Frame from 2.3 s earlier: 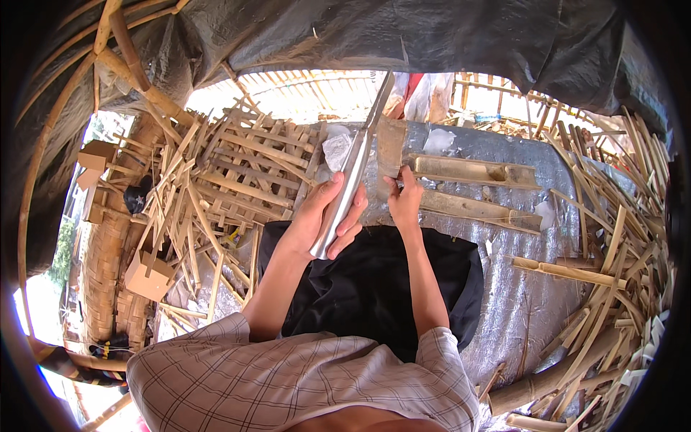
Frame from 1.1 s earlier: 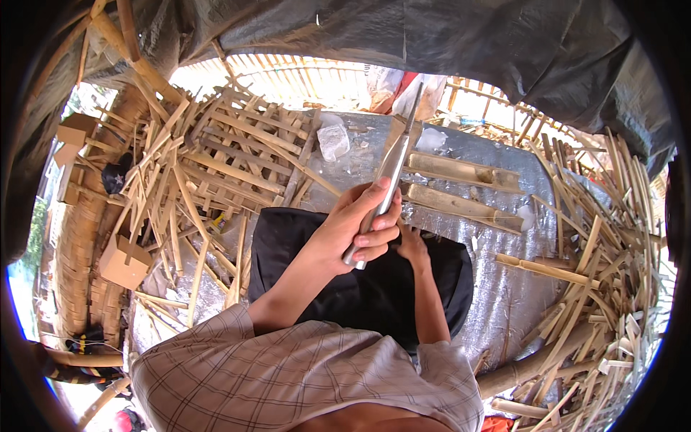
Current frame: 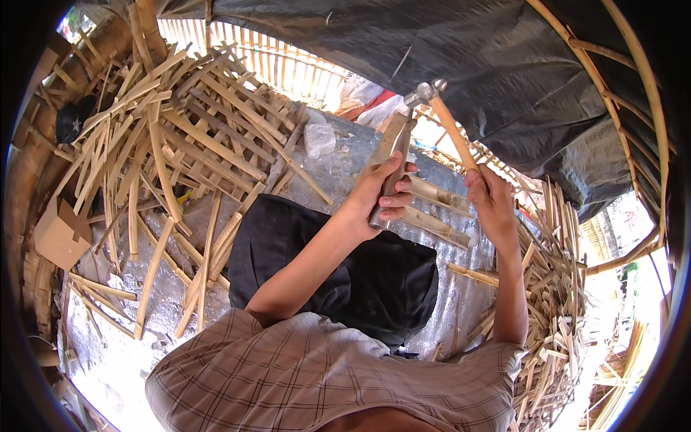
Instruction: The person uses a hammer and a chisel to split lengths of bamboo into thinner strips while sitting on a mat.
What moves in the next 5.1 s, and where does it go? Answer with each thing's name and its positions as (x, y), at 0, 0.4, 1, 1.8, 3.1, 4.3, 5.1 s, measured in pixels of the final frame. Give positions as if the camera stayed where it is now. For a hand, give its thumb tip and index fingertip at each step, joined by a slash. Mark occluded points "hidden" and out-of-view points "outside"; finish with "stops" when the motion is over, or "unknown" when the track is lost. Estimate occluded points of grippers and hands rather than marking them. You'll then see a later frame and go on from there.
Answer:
steel chisel knife with metal handle: (397, 157) (394, 161) (413, 175) (400, 169) (400, 159) (437, 168) (436, 169)
wooden-handled hammer: (452, 132) (470, 120) (478, 127) (490, 118) (461, 117) (479, 156) (479, 170)
left hand: (394, 152)/(412, 172) (394, 153)/(408, 174) (423, 207)/(424, 195) (413, 195)/(413, 184) (412, 188)/(413, 176) (443, 197)/(443, 186) (443, 200)/(440, 189)
right hand: (474, 170)/(472, 180) (482, 161)/(484, 168) (482, 169)/(490, 177) (482, 165)/(485, 170) (478, 167)/(488, 162) (490, 185)/(495, 186) (494, 199)/(500, 199)

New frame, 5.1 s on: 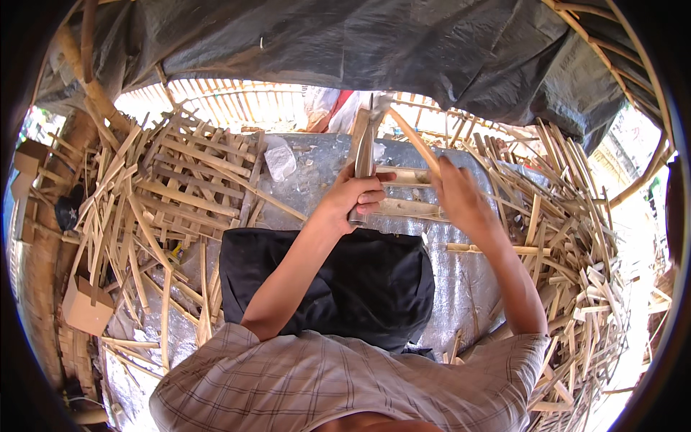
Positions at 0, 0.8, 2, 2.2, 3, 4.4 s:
steel chisel knife with metal handle: (365, 154) (346, 149) (322, 252) (341, 256) (308, 222) (305, 193)
wooden-handled hammer: (411, 137) (437, 223) (397, 269) (399, 274) (392, 274) (393, 272)
short wide bamboo piece: (360, 136) (349, 127) (346, 192) (369, 202) (346, 165) (363, 130)
left hand: (383, 183)/(378, 173) (362, 172)/(356, 166) (343, 284)/(344, 278) (355, 295)/(357, 289) (325, 246)/(332, 247) (295, 185)/(310, 218)
right hand: (440, 163)/(450, 160) (403, 241)/(410, 249) (397, 272)/(402, 279) (398, 276)/(402, 284) stops

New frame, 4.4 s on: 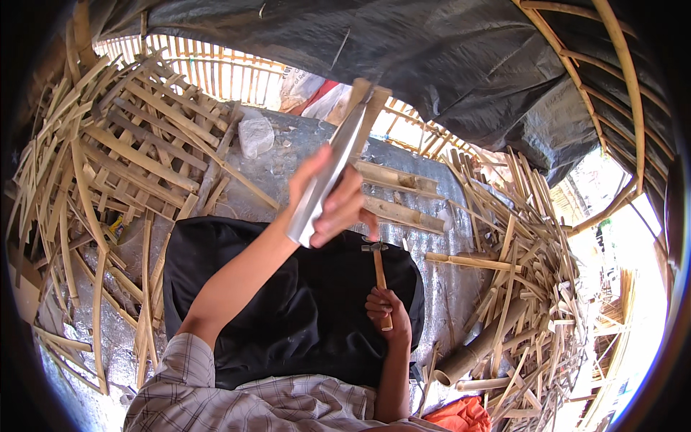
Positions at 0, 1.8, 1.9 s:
steel chisel knife with metal handle: (335, 162) (301, 211) (305, 219)
short wide bamboo piece: (361, 121) (320, 168) (325, 174)
left hand: (320, 150)/(337, 198) (279, 188)/(308, 215) (295, 221)/(323, 229)

